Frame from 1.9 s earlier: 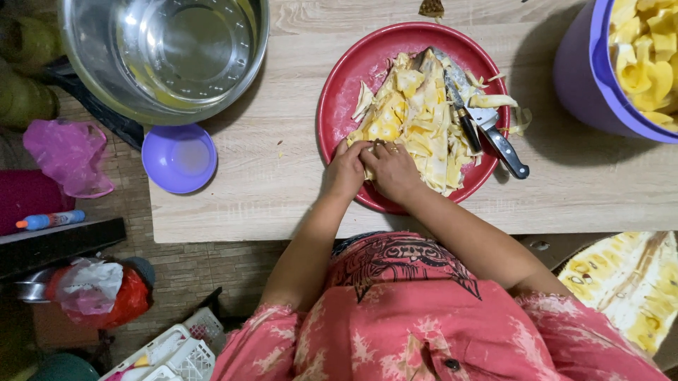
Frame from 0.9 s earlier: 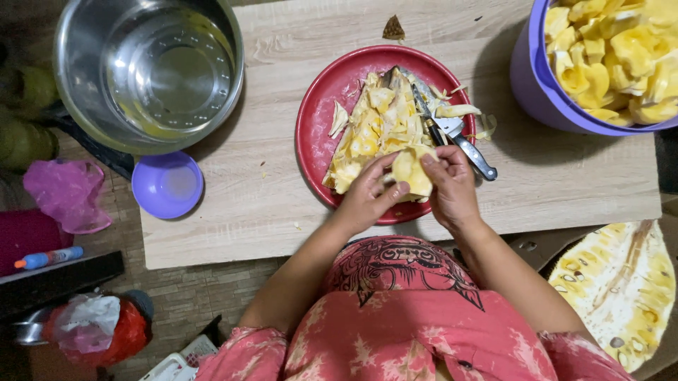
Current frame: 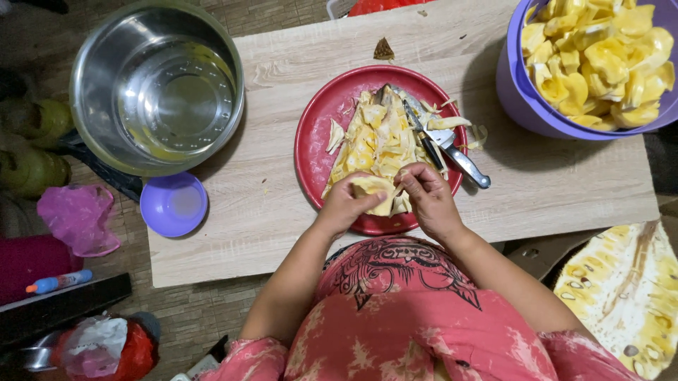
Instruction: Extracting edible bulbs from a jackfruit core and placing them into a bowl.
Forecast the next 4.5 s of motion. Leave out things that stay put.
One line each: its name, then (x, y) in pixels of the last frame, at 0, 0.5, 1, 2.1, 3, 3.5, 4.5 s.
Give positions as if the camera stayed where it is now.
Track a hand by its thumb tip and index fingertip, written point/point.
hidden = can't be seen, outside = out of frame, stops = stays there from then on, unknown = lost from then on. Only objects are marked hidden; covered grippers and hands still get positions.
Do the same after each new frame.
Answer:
yellow jackfruit bulb: (373, 193) (364, 178) (381, 181) (345, 168) (382, 179) (398, 190) (373, 173)
small black-handled knife: (423, 133) (417, 132) (435, 125) (436, 149) (407, 180) (416, 167) (416, 152)
left hand: (379, 199)/(373, 176) (339, 163)/(366, 148) (387, 194)/(373, 163) (338, 169)/(332, 148) (387, 197)/(369, 161) (402, 205)/(394, 169) (367, 178)/(370, 153)
right hand: (406, 172)/(401, 175) (421, 149)/(423, 139) (425, 135)/(425, 127) (414, 163)/(417, 162) (404, 184)/(389, 158) (409, 166)/(400, 160) (416, 160)/(423, 134)

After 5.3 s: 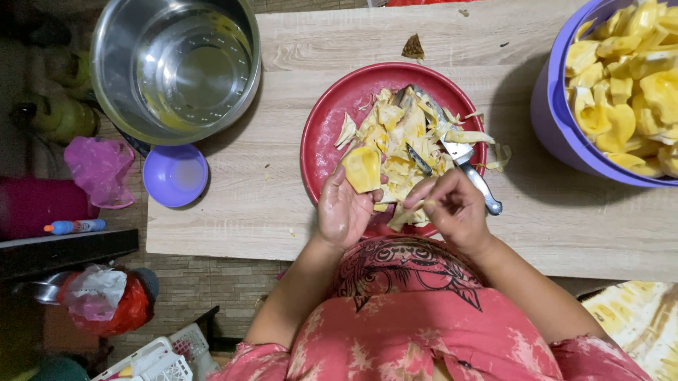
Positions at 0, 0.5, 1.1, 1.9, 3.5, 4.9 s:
yellow jackfruit bulb: (362, 168) (385, 172) (382, 171) (381, 184) hidden hidden
left hand: (348, 169)/(363, 148) (377, 189)/(374, 150) (376, 180)/(376, 148) (385, 185)/(388, 165) (343, 167)/(338, 148) (351, 163)/(351, 147)
right hand: (419, 202)/(422, 197) (391, 180)/(394, 174) (406, 176)/(406, 175) (407, 163)/(408, 166) (663, 71)/(675, 61) (359, 171)/(367, 152)

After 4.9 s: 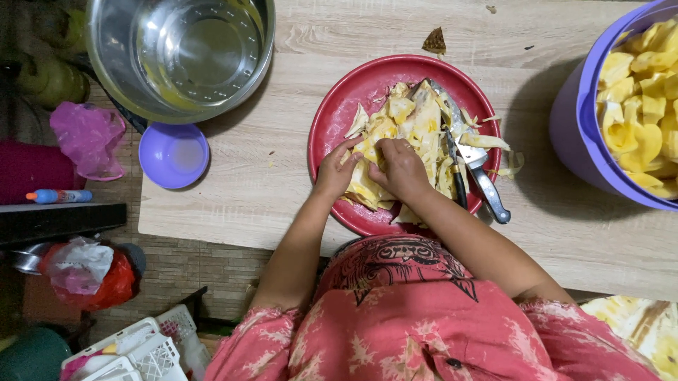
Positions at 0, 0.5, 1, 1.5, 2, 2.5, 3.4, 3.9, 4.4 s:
left hand: (361, 157)/(363, 140) (365, 159)/(361, 140) (359, 149)/(355, 140) (376, 159)/(361, 143) (369, 161)/(359, 146) (363, 166)/(355, 145) (362, 175)/(363, 173) (359, 170)/(361, 172) (361, 176)/(362, 175)
right hand: (369, 166)/(379, 148) (371, 163)/(384, 142) (376, 166)/(387, 143) (376, 167)/(386, 144) (377, 162)/(389, 142) (383, 163)/(392, 145) (376, 159)/(386, 144) stops

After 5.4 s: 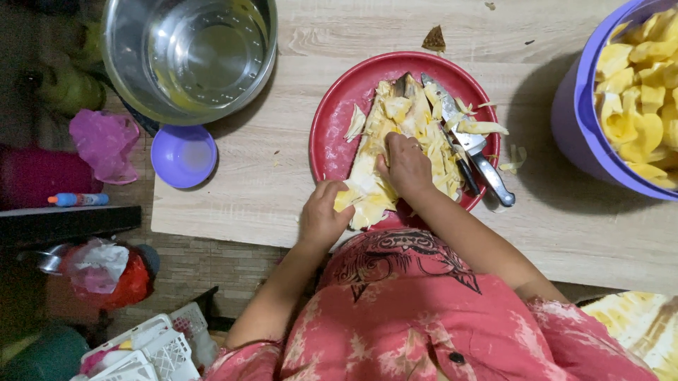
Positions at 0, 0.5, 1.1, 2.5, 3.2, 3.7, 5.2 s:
jackfruit bulb with pale strands: (349, 199) (330, 181) (386, 174) (396, 173) (368, 161) (367, 151) (403, 170)
left hand: (350, 208)/(345, 190) (314, 174)/(319, 168) (391, 191)/(378, 160) (399, 170)/(399, 169) (367, 160)/(372, 152) (358, 147)/(364, 149) (399, 163)/(391, 156)
right hand: (379, 158)/(390, 146) (379, 167)/(384, 136) (411, 159)/(406, 160) (410, 174)/(416, 151) (427, 184)/(425, 180) (650, 131)/outside (418, 166)/(415, 164)

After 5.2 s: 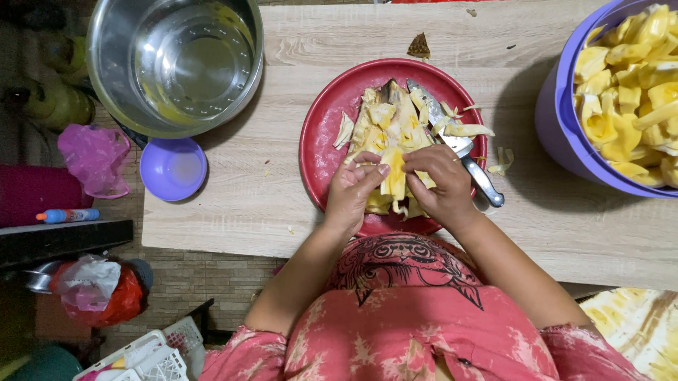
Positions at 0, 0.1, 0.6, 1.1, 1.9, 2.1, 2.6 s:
jackfruit bulb with pale strands: (392, 174) (391, 171) (389, 163) (392, 166) (403, 162) stops
left hand: (388, 167)/(380, 160) (384, 166)/(374, 157) (385, 175)/(370, 150) (383, 180)/(381, 146) (397, 179)/(384, 154) (400, 169)/(394, 149) (396, 169)/(396, 155)
right hand: (406, 169)/(403, 167) (405, 176)/(394, 167) (396, 177)/(400, 160) (407, 173)/(405, 161) (425, 165)/(431, 147) (411, 173)/(412, 160) (409, 179)/(415, 161)

